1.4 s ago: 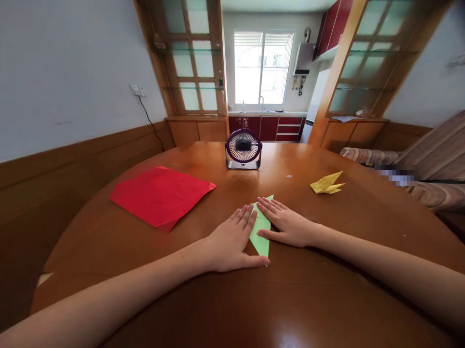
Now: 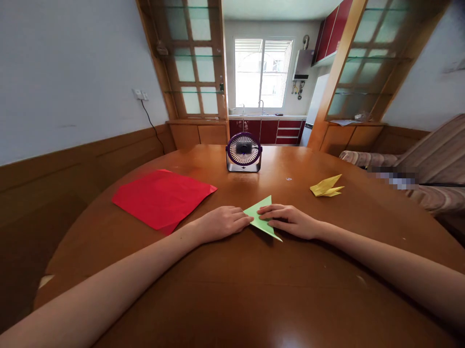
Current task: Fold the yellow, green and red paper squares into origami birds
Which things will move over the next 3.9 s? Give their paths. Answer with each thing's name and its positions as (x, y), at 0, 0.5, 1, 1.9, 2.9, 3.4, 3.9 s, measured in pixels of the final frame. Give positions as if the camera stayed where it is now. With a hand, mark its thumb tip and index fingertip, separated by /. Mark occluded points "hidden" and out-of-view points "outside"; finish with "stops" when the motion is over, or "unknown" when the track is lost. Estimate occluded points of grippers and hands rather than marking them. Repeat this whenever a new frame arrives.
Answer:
green origami paper: (260, 218) (265, 210) (264, 207) (264, 202) (257, 209) (255, 214) (255, 219)
left hand: (245, 225)/(253, 223) (251, 218)/(254, 217) (248, 217)/(245, 215) (250, 219)/(250, 207) (247, 213)/(243, 215) (244, 220)/(243, 225) (241, 226)/(243, 227)
right hand: (270, 224)/(257, 221) (271, 227)/(258, 219) (266, 213)/(269, 220) (270, 210)/(271, 186) (271, 215)/(267, 217) (275, 224)/(263, 225) (272, 235)/(256, 225)

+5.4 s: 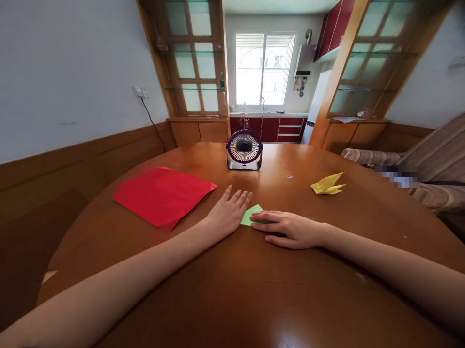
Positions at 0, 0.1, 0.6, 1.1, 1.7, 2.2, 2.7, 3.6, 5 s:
left hand: (241, 209)/(252, 198) (240, 210)/(252, 199) (234, 220)/(252, 210) (246, 215)/(253, 211) (253, 212)/(258, 209) (254, 223)/(260, 207) (249, 222)/(255, 201) (233, 210)/(242, 197) (244, 225)/(252, 219)
right hand: (268, 242)/(250, 228) (269, 242)/(250, 228) (277, 241)/(260, 233) (285, 241)/(271, 237) (285, 240)/(272, 238) (285, 241)/(272, 238) (286, 241)/(272, 239) (263, 235)/(248, 223) (290, 220)/(290, 232)

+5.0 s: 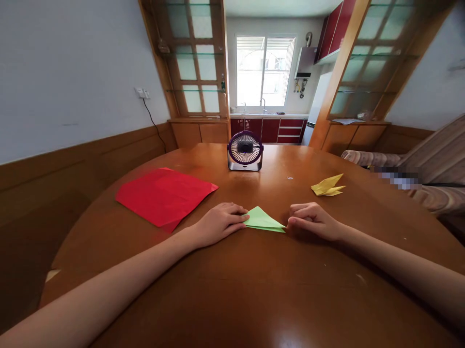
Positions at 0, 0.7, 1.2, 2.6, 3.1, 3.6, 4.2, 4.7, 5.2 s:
green origami paper: (260, 219) (258, 223) (264, 227) (263, 229) (247, 229) (250, 224) (239, 215) (238, 219) (237, 220)
left hand: (245, 226)/(252, 220) (254, 234)/(250, 233) (248, 229)/(247, 232) (241, 222)/(243, 223) (250, 213)/(247, 225) (266, 249)/(259, 210) (244, 218)/(248, 213) (238, 221)/(244, 215) (239, 221)/(245, 216)
right hand: (290, 221)/(290, 233) (269, 233)/(259, 231) (268, 222)/(263, 221) (267, 228)/(258, 219) (263, 228)/(258, 231) (260, 214)/(257, 215) (260, 220)/(260, 221) stops

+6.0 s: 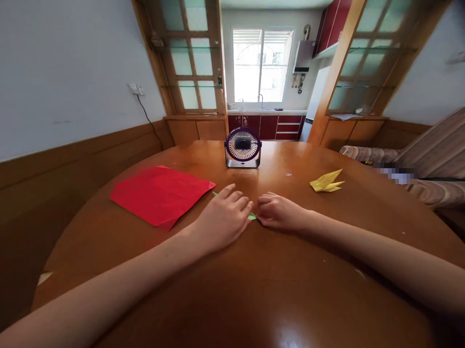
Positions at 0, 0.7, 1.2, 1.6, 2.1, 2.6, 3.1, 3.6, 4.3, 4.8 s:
green origami paper: (250, 217) (237, 207) (237, 208) (237, 208) (237, 208) (238, 208) (238, 208) (236, 210) (233, 212) (231, 211)
left hand: (251, 217)/(252, 207) (243, 219)/(247, 219) (243, 222)/(245, 221) (243, 222)/(244, 222) (242, 223)/(245, 222) (242, 223)/(245, 224) (242, 223)/(247, 224) (233, 223)/(242, 225) (214, 223)/(227, 229) (207, 223)/(217, 230)
right hand: (259, 218)/(263, 223) (263, 220)/(253, 221) (267, 225)/(253, 222) (268, 225)/(255, 225) (265, 225)/(253, 218) (267, 229)/(255, 226) (265, 231)/(249, 222) (265, 229)/(250, 227) (266, 229)/(248, 230) (264, 229)/(251, 234)

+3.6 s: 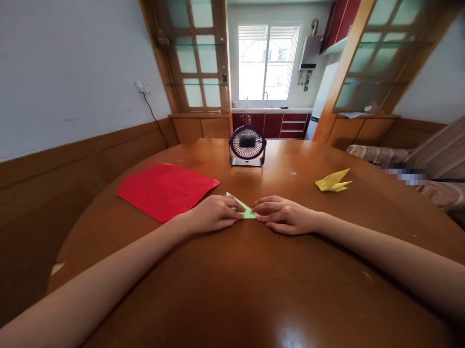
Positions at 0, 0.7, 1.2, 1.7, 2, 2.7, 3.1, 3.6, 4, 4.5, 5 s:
left hand: (238, 220)/(247, 223) (219, 220)/(232, 226) (212, 220)/(222, 227) (236, 219)/(252, 215) (231, 220)/(248, 217) (224, 222)/(246, 216) (224, 224)/(245, 217) (220, 223)/(238, 220) (219, 222)/(237, 219) (225, 216)/(237, 217) (239, 233)/(248, 216)
right hand: (270, 227)/(255, 224) (271, 227)/(253, 228) (270, 227)/(256, 232) (269, 227)/(260, 234) (269, 227)/(259, 232) (269, 226)/(256, 230) (270, 225)/(256, 229) (271, 225)/(257, 229) stops

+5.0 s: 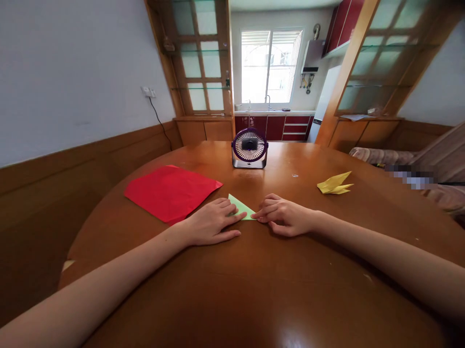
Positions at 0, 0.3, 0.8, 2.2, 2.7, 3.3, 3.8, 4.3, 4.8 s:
left hand: (240, 233)/(249, 217) (240, 234)/(248, 218) (240, 233)/(248, 222) (228, 209)/(222, 214) (232, 208)/(226, 211) (240, 218)/(239, 194) (237, 219)/(238, 191) (239, 221)/(244, 211) (239, 214)/(238, 215)
right hand: (273, 225)/(260, 231) (272, 225)/(260, 231) (271, 224)/(260, 228) (272, 225)/(259, 228) (271, 226)/(258, 229) (270, 225)/(259, 228) (275, 228)/(265, 229) (267, 221)/(265, 225) (260, 221)/(260, 219)

